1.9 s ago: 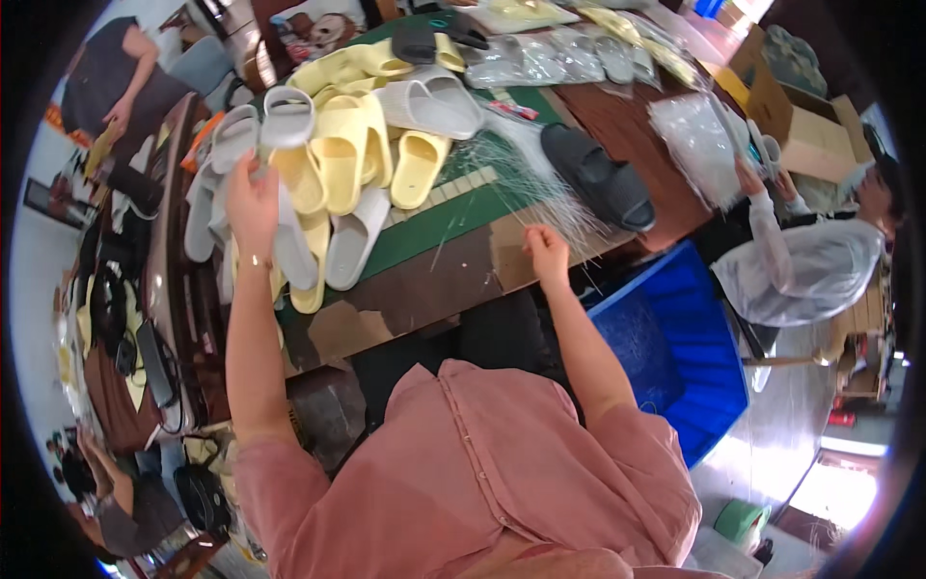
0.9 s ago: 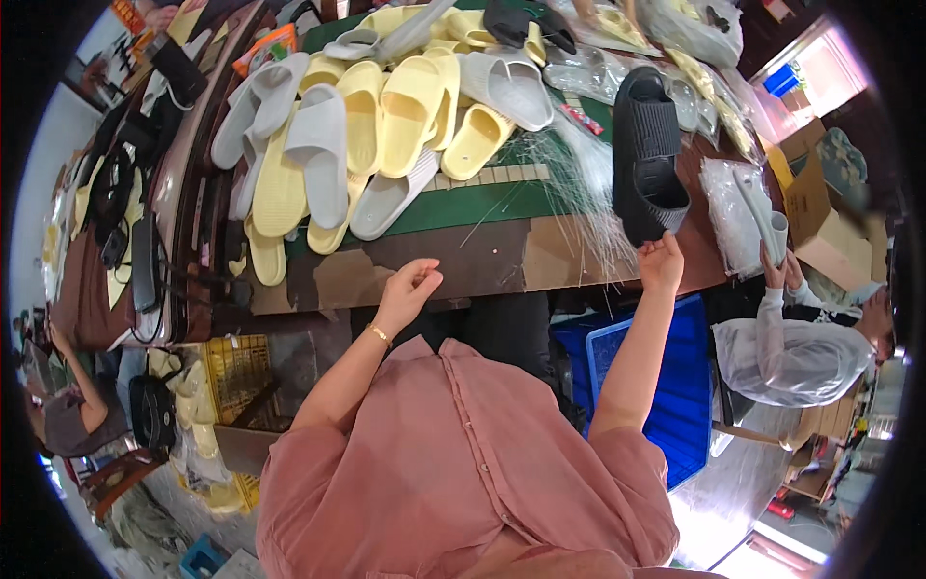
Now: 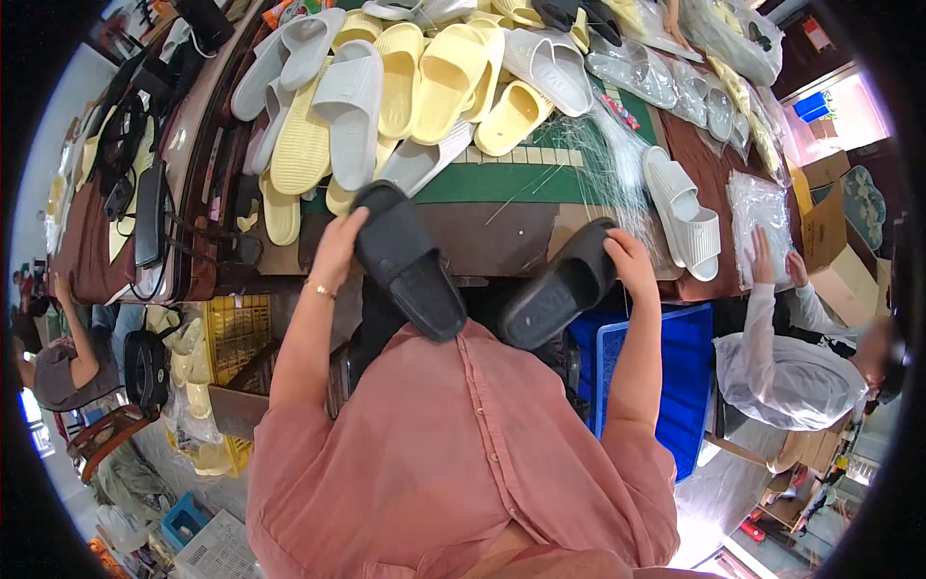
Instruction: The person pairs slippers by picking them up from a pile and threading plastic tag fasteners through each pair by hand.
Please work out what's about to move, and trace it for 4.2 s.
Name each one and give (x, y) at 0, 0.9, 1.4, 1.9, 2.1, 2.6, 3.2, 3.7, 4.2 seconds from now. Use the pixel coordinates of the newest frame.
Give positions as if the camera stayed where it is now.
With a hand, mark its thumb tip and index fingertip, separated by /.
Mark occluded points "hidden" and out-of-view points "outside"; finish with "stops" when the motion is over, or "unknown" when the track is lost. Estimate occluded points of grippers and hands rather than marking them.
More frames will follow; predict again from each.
black slipper: (407, 261) (450, 263) stops
black slipper: (558, 285) (512, 263) (512, 263) (535, 251) (530, 255) (517, 268) (518, 255) stops
clear plastic tag fastener: hidden hidden (593, 177) (582, 178) (586, 201) hidden hidden hidden hidden
left hand: (361, 210)/(373, 210) (450, 259)/(432, 231) (444, 266)/(438, 243) (542, 283)/(549, 270) (553, 252)/(563, 237) (534, 256)/(546, 223) (175, 192)/(140, 192) (171, 189)/(137, 194) (166, 185)/(117, 190)
right hand: (608, 242)/(604, 236) (537, 192)/(536, 172) (598, 175)/(600, 175) (598, 172)/(595, 175) (618, 198)/(615, 201) (608, 213)/(607, 216) (617, 225)/(612, 223) stops

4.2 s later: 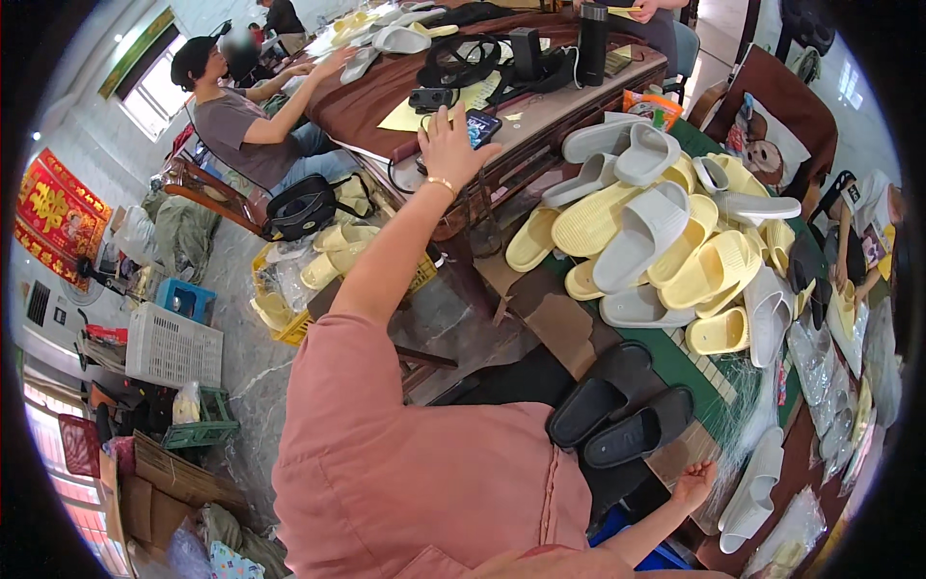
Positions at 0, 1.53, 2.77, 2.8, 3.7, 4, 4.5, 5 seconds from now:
clear plastic tag fastener: hidden (588, 451) (613, 408) (615, 408) (622, 414) (633, 400) stops
left hand: (490, 139)/(457, 99) (587, 422)/(576, 425) (599, 375)/(585, 381) (600, 366)/(586, 372) (641, 340)/(638, 337) (654, 364)/(653, 361) stops
right hand: (714, 465)/(710, 461) (621, 454)/(618, 455) (637, 445)/(643, 437) (636, 447)/(643, 439) (706, 397)/(704, 400) (669, 372)/(671, 371) (664, 375)/(666, 372) (662, 375)/(665, 372)

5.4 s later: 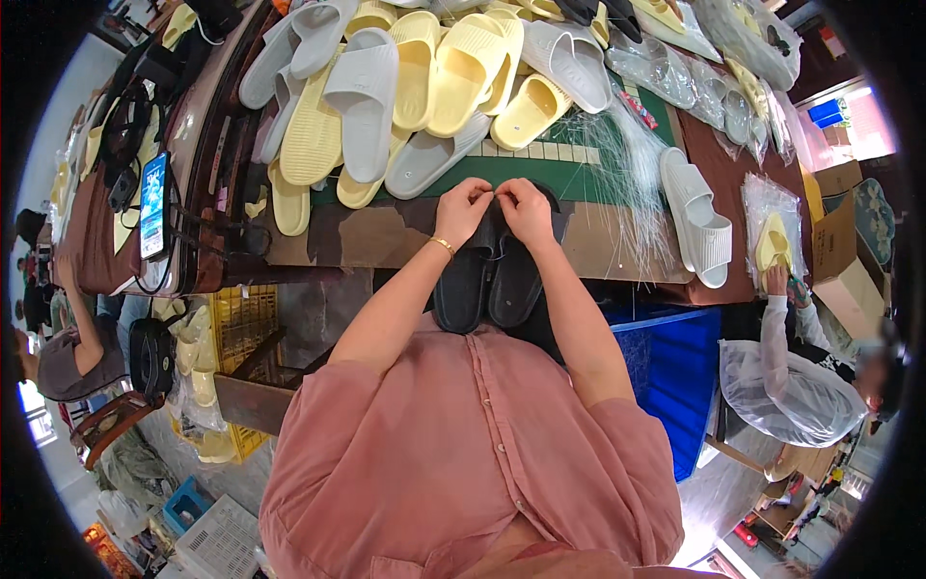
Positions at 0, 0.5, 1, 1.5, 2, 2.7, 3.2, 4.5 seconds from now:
black slipper: (463, 271) (463, 271) (463, 271) (463, 271) (463, 271) (455, 241) (383, 17) (424, 18)
black slipper: (515, 268) (515, 268) (515, 268) (515, 268) (515, 268) (514, 263) (470, 23) (438, 11)
light gray slipper: (687, 194) (687, 194) (687, 194) (687, 194) (687, 194) (687, 194) (687, 194) (536, 176)
light gray slipper: (706, 240) (706, 240) (706, 240) (706, 240) (706, 240) (706, 240) (706, 240) (602, 219)
left hand: (489, 193)/(486, 190) (493, 200)/(490, 194) (488, 195)/(486, 191) (492, 202)/(490, 196) (483, 203)/(477, 182) (492, 258)/(478, 257) (419, 5)/(385, 9) (473, 244)/(473, 211)
right hand: (505, 196)/(504, 191) (503, 198)/(501, 184) (502, 196)/(504, 192) (504, 200)/(504, 199) (523, 188)/(523, 172) (568, 215)/(563, 209) (561, 214)/(557, 210) (645, 233)/(638, 229)

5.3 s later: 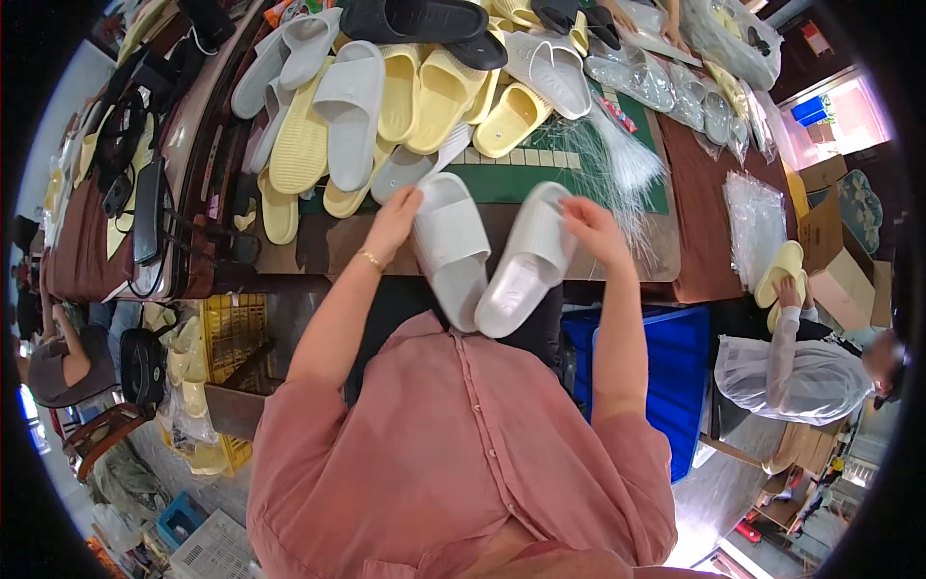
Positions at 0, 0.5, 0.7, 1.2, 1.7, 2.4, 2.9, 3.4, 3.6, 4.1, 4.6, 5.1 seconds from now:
clear plastic tag fastener: hidden hidden hidden hidden (553, 248) (499, 291) (462, 302) (478, 318) (477, 290) (471, 264) (480, 272) (485, 250)
left hand: (419, 193)/(417, 187) (438, 257)/(429, 221) (438, 253)/(436, 220) (448, 262)/(446, 236) (459, 264)/(464, 245) (492, 292)/(498, 309) (470, 290)/(474, 306) (469, 286)/(472, 300) (459, 260)/(466, 272) (443, 271)/(448, 276) (458, 280)/(461, 288) (413, 205)/(413, 206)
right hand: (566, 224)/(561, 205) (530, 255)/(534, 216) (534, 251)/(531, 213) (562, 227)/(564, 208) (560, 258)/(550, 243) (525, 272)/(511, 259) (507, 301)/(500, 312) (497, 332)/(486, 340) (501, 299)/(487, 307) (507, 252)/(493, 254) (519, 262)/(517, 251) (405, 388)/(395, 389)

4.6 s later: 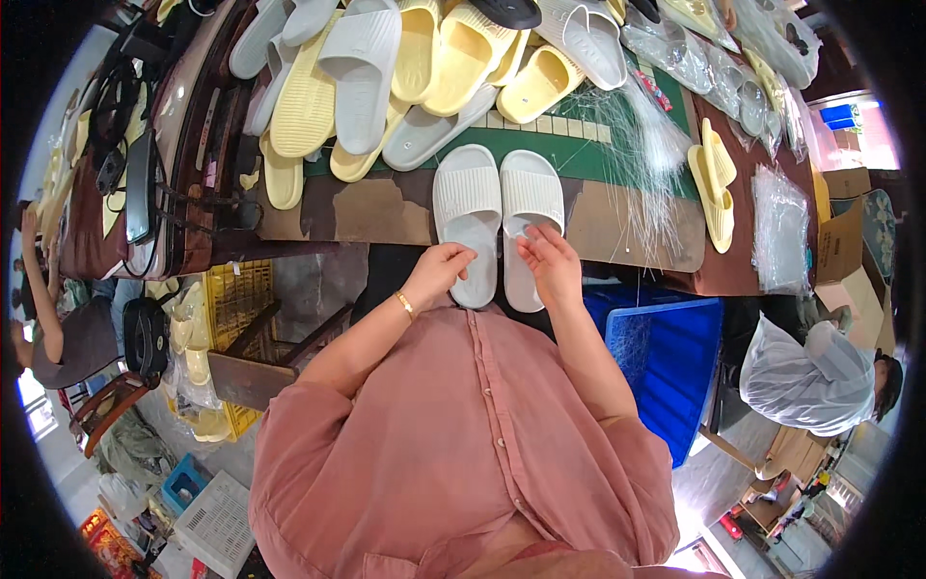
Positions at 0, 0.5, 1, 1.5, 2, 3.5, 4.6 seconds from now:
clear plastic tag fastener: (496, 246) (502, 222) (498, 223) (498, 227) (502, 222) (503, 224) (498, 216)
left hand: (472, 253)/(475, 261) (427, 170)/(427, 171) (439, 162)/(428, 168) (439, 165)/(431, 168) (443, 160)/(436, 165) (443, 161)/(438, 166) (482, 156)/(479, 155)
right hand: (539, 238)/(537, 225) (412, 371)/(401, 370) (373, 432)/(368, 430) (378, 438)/(368, 436) (386, 434)/(368, 429) (570, 152)/(579, 155) (501, 156)/(502, 154)

